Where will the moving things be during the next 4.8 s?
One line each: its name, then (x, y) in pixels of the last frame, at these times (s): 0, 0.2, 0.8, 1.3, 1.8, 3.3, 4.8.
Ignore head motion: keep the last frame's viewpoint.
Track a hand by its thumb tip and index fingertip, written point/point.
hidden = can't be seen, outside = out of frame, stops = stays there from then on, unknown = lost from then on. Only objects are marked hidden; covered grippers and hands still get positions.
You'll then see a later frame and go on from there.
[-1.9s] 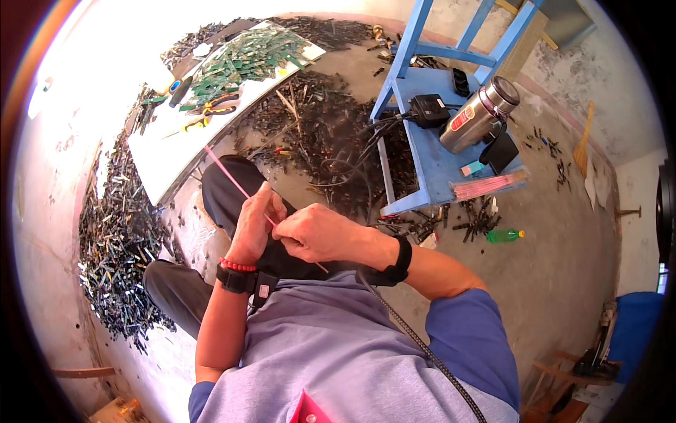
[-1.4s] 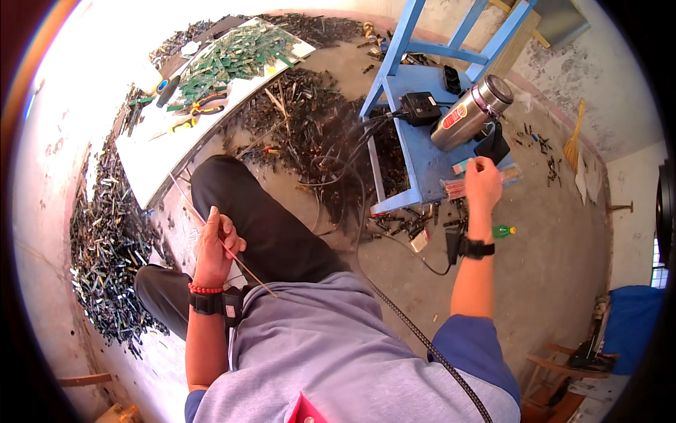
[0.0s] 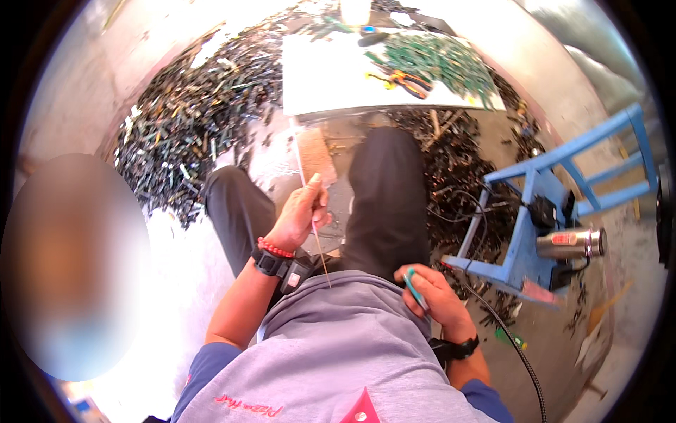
pink incense stick: (309, 206) (299, 211) (332, 202) (354, 206) stops
turquoise lighter: (415, 290) (365, 203) (361, 153) (369, 149) stops
left hand: (314, 176)/(320, 203) (303, 186)/(310, 216) (344, 194)/(344, 227) (365, 206)/(360, 240) stops
right hand: (415, 274)/(401, 282) (369, 197)/(360, 190) (372, 129)/(358, 160) (377, 130)/(366, 155) stops

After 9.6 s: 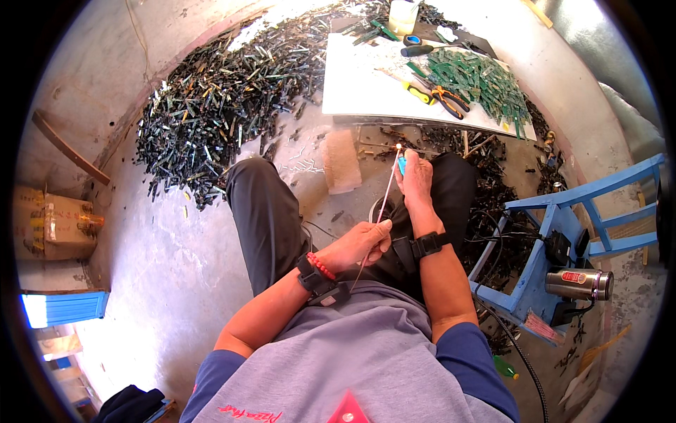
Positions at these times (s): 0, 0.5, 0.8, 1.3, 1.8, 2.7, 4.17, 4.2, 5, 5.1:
pink incense stick: (378, 219) (378, 219) (378, 218) (378, 218) (377, 219) (377, 219) (367, 215) (367, 217) (337, 190) (308, 160)
turquoise lighter: (401, 165) (402, 166) (401, 165) (401, 165) (401, 166) (401, 165) (440, 218) (445, 230) (542, 349) (546, 346)
right hand: (408, 148)/(401, 166) (408, 149)/(402, 166) (409, 149)/(400, 166) (406, 149)/(402, 165) (406, 149)/(403, 167) (409, 148)/(398, 166) (421, 218)/(420, 211) (422, 228)/(424, 218) (545, 352)/(539, 347) (548, 346)/(542, 342)

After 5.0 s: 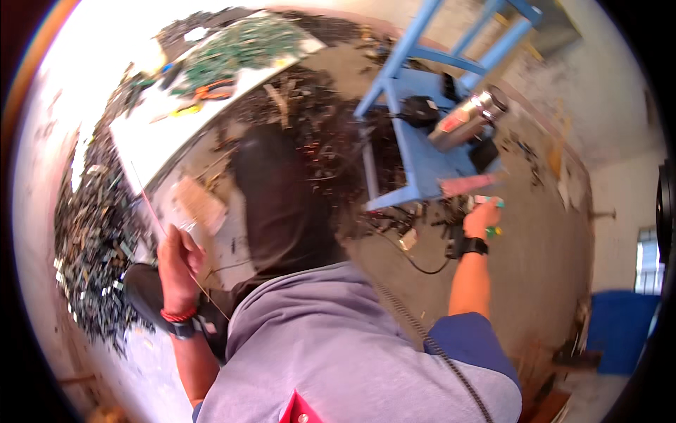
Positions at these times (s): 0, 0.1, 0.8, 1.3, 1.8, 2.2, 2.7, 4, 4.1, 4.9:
pink incense stick: (172, 249) (136, 249) (177, 263) (177, 260) (182, 259) (186, 259) stops
turquoise lighter: (489, 201) (491, 195) (488, 175) (452, 168) stops
left hand: (168, 226)/(187, 249) (122, 222)/(137, 243) (168, 246)/(181, 255) (169, 243)/(182, 251) (173, 241)/(186, 250) stops
right hand: (498, 198)/(489, 198) (496, 191)/(489, 193) (485, 167)/(485, 176) (441, 202)/(437, 211) (286, 158)/(288, 131) (305, 227)/(294, 204) (285, 170)/(279, 148) (277, 213)/(278, 186) (278, 219)/(282, 200) (281, 189)/(282, 168)

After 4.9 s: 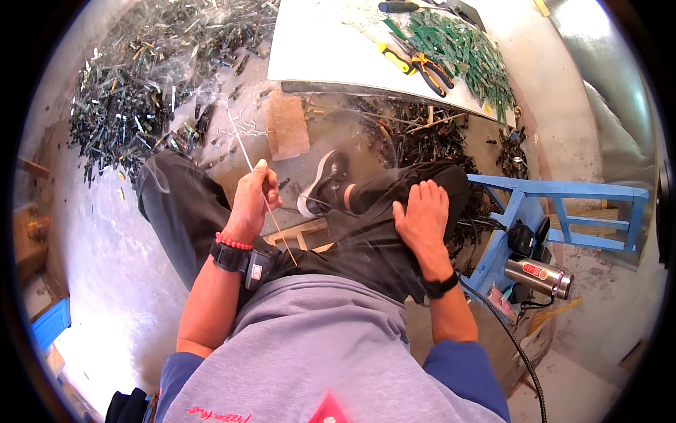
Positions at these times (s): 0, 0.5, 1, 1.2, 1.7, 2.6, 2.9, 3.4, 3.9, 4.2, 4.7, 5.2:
pink incense stick: (260, 189) (262, 191) (265, 186) (266, 185) (264, 194) (235, 207) (219, 188) (232, 171) (235, 156) (227, 143) (220, 143) (225, 133)
left hand: (262, 159)/(271, 183) (265, 160)/(274, 185) (268, 159)/(277, 184) (269, 160)/(277, 185) (273, 159)/(279, 184) (261, 167)/(275, 189) (245, 168)/(259, 185) (258, 164)/(265, 180) (260, 153)/(267, 170) (244, 136)/(253, 148) (231, 140)/(241, 148) (240, 138)/(250, 145)
right hand: (399, 202)/(417, 189) (408, 202)/(428, 178) (436, 197)/(440, 195) (443, 212)/(445, 210) (410, 178)/(422, 176) (281, 228)/(276, 236) (277, 204)/(277, 212) (288, 191)/(287, 201) (288, 175)/(287, 184) (302, 149)/(302, 155) (297, 142)/(319, 129) (287, 146)/(314, 122)

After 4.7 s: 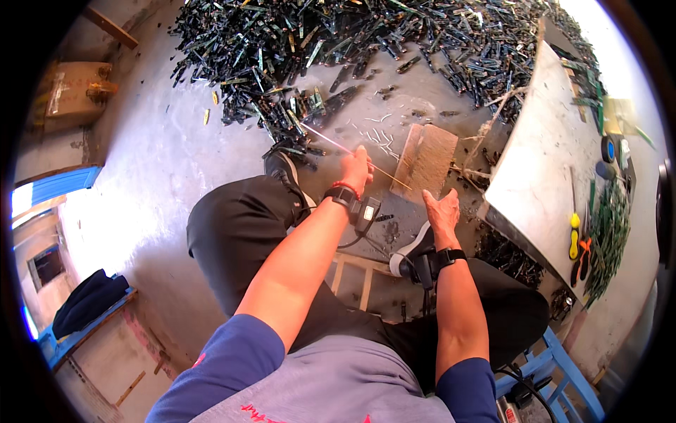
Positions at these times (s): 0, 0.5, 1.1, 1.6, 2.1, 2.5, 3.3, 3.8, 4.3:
pink incense stick: (357, 157) (363, 139) (367, 136) (374, 133) stops
left hand: (362, 145)/(368, 159) (370, 143)/(376, 157) (372, 142)/(378, 157) (381, 141)/(388, 155) (382, 140)/(389, 155) (379, 166)/(380, 182) (392, 209)/(398, 211) (413, 220)/(404, 227) (400, 216)/(391, 223)
right hand: (426, 192)/(452, 190) (413, 184)/(450, 178) (419, 180)/(441, 175) (414, 184)/(448, 179) (406, 182)/(448, 179) (409, 177)/(448, 177) (392, 229)/(394, 218) (448, 370)/(437, 373) outside

